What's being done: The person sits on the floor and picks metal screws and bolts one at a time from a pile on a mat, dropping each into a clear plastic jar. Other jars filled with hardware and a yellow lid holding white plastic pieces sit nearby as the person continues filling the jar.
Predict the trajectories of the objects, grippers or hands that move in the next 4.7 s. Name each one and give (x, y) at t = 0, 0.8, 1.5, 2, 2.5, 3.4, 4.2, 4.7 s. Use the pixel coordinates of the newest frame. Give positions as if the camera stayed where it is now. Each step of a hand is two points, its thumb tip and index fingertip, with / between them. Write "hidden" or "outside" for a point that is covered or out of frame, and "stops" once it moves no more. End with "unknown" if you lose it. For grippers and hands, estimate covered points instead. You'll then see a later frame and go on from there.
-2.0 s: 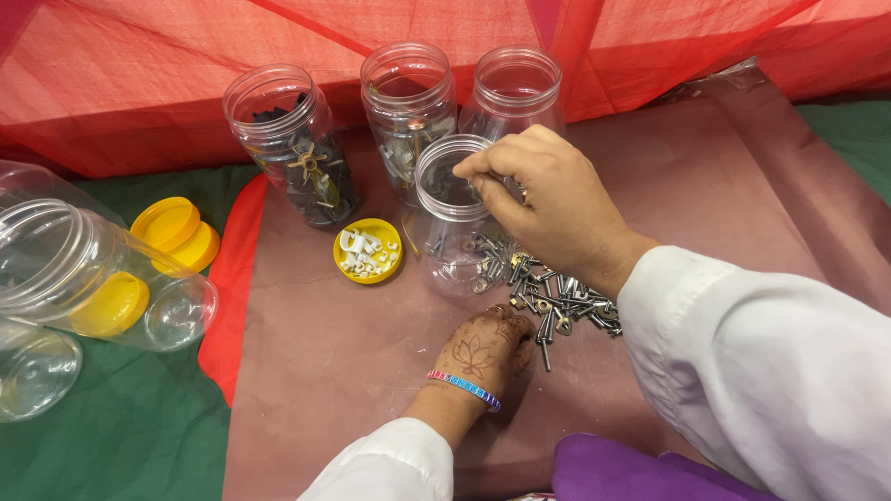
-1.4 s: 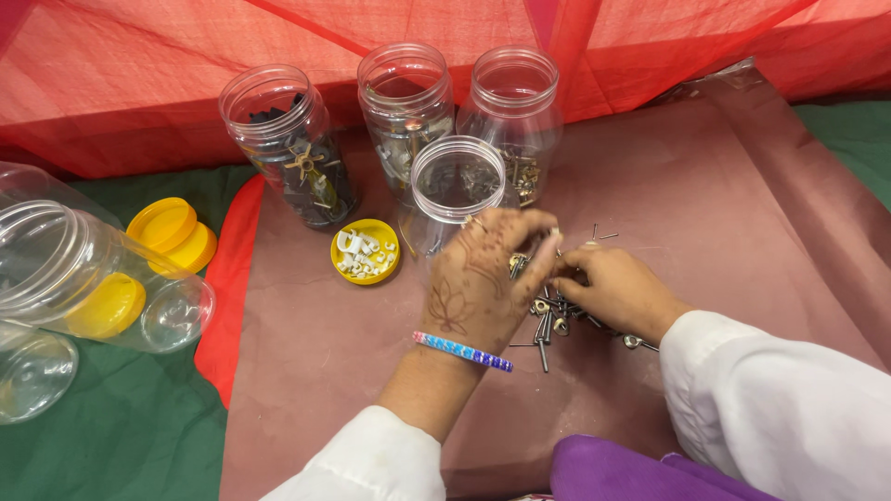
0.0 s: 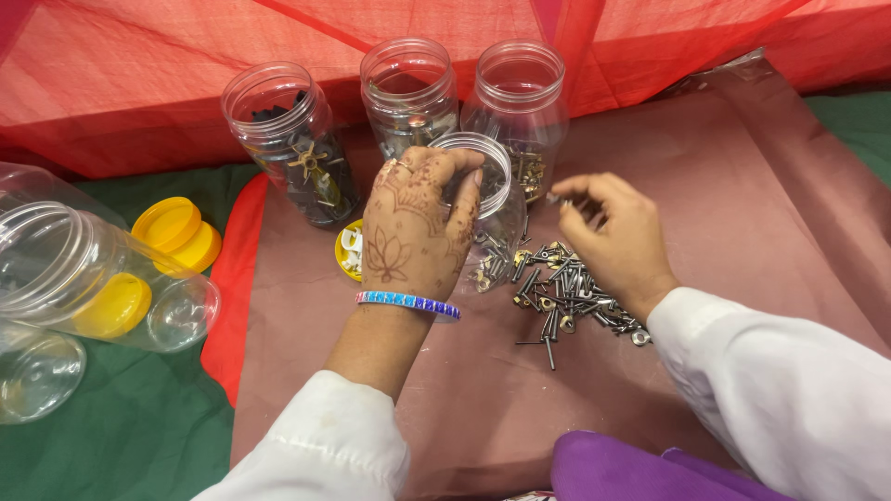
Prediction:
left hand: (475, 178)/(476, 158) (535, 335)/(543, 310) (557, 277)/(565, 250) (500, 150)/(502, 126) (493, 178)/(497, 166) (546, 335)/(550, 304) (543, 323)/(538, 310) (552, 315)/(556, 297)
right hand: (567, 207)/(557, 191) (541, 176)/(531, 165) (591, 282)/(594, 268) (595, 257)/(594, 250) (593, 144)/(601, 138) (573, 276)/(575, 248) (591, 287)/(590, 276) (588, 285)/(583, 268)

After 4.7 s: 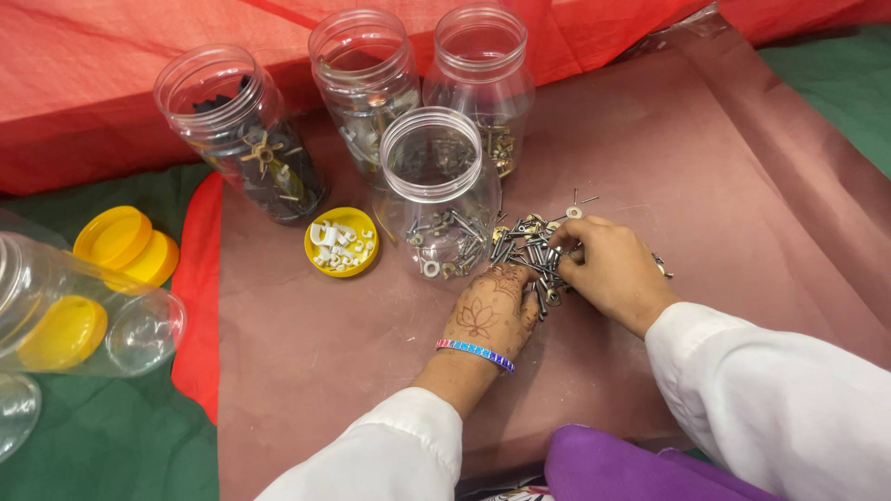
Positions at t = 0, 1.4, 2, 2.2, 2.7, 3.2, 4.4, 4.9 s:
left hand: (533, 296)/(536, 276) (343, 237)/(346, 222) (472, 302)/(480, 281) (476, 292)/(478, 277) (481, 287)/(476, 276) (396, 132)/(394, 126) (500, 309)/(505, 299) (504, 307)/(511, 296)
right hand: (566, 261)/(559, 244) (529, 286)/(528, 270) (393, 122)/(392, 99) (462, 132)/(462, 116) (512, 292)/(517, 279) (530, 258)/(529, 238) (538, 251)/(548, 231) (543, 279)/(554, 273)

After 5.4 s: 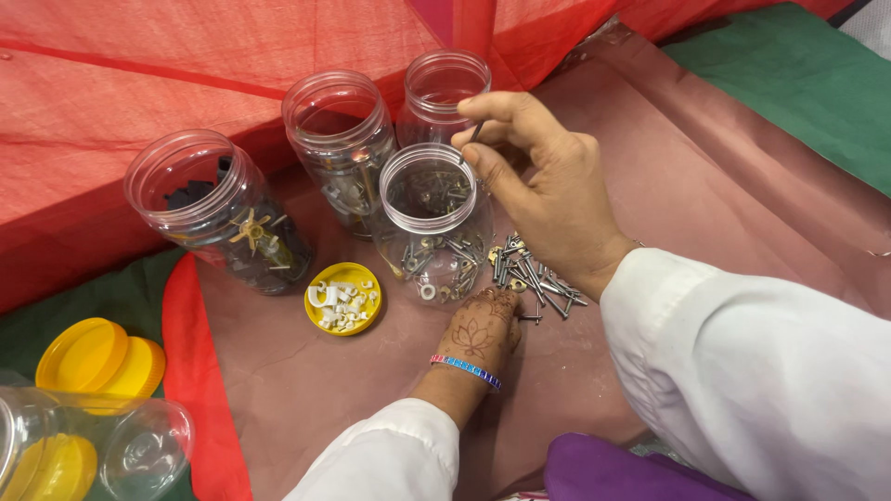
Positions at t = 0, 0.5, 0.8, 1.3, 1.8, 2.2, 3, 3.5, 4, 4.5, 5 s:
clear plastic jar with a few screws and washers: (433, 225) (433, 225) (433, 225) (433, 225) (484, 218) (502, 215) (505, 215) (501, 203) (499, 194) (503, 194) (513, 198)
left hand: (515, 328)/(518, 314) (504, 320)/(509, 305) (495, 232)/(499, 211) (473, 185)/(420, 128) (533, 230)/(456, 136) (545, 259)/(473, 141) (549, 260)/(498, 155) (548, 248)/(479, 149) (549, 238)/(475, 137) (549, 239)/(479, 139) (553, 244)/(495, 145)
right hand: (472, 145)/(472, 106) (528, 180)/(522, 167) (548, 288)/(554, 269) (559, 255)/(560, 251) (530, 198)/(534, 186) (595, 186)/(591, 179) (584, 250)/(587, 243) (592, 243)/(590, 238) (598, 138)/(593, 141) (548, 166)/(540, 155) (577, 252)/(580, 241)

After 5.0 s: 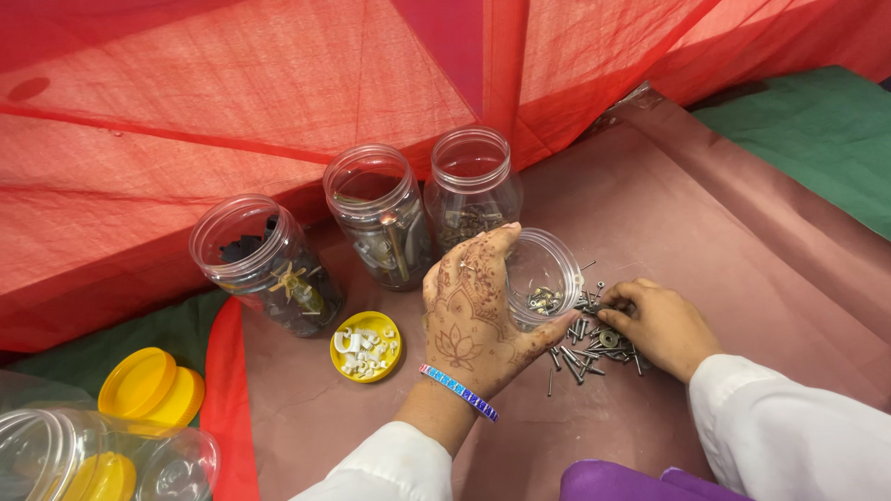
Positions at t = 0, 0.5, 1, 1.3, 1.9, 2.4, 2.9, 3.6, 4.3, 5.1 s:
dark metal bolt: hidden (612, 274) (531, 272) hidden hidden hidden hidden hidden hidden hidden
round-headed silver bolt: hidden hidden hidden hidden hidden (602, 287) (610, 217) hidden hidden hidden
right hand: (603, 315)/(607, 304) (605, 276)/(607, 273) (540, 284)/(540, 273) (547, 272)/(539, 259) (593, 321)/(603, 300) (613, 300)/(614, 296) (612, 239)/(608, 226) (549, 274)/(542, 259) (632, 297)/(635, 298) (638, 249)/(639, 247)

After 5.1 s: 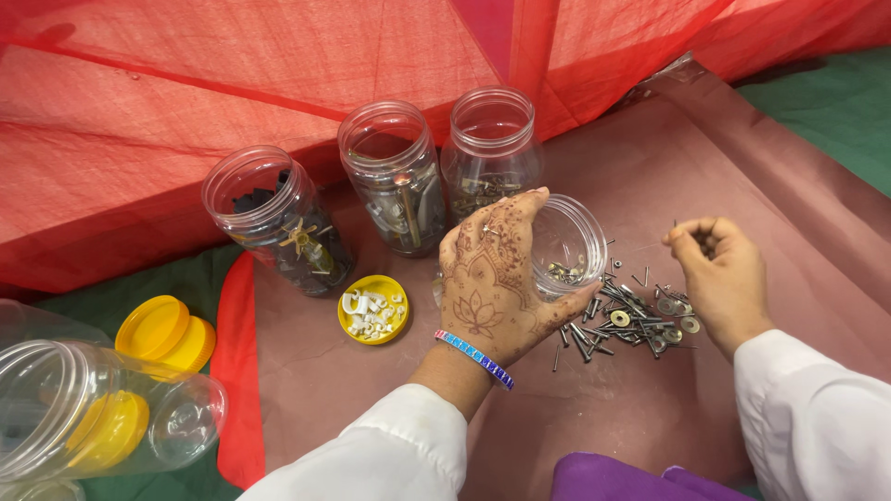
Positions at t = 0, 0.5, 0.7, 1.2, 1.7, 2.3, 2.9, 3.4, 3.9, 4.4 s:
right hand: (667, 226)/(669, 225) (626, 208)/(627, 203) (630, 273)/(634, 255) (638, 280)/(632, 276) (585, 230)/(583, 215) (651, 291)/(647, 277) (659, 303)/(652, 288) (661, 283)/(661, 285) (577, 250)/(580, 231) (676, 309)/(670, 288)

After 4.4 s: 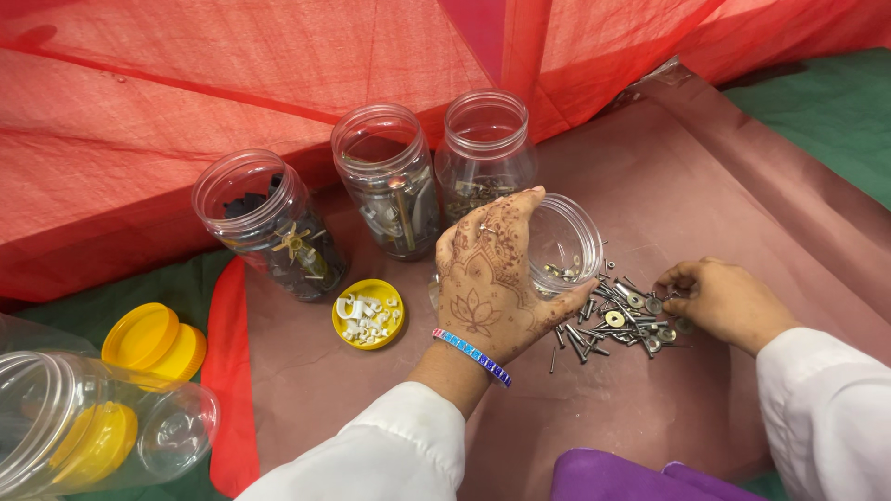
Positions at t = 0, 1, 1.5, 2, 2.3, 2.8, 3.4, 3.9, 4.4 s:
long dark screw: hidden hidden hidden hidden (633, 270) (556, 248) hidden hidden hidden
right hand: (670, 309)/(664, 288) (617, 226)/(616, 214) (634, 266)/(641, 250) (646, 304)/(648, 299) (649, 286)/(653, 289) (583, 251)/(582, 240) (665, 321)/(668, 304) (647, 313)/(659, 307) (654, 320)/(654, 307)

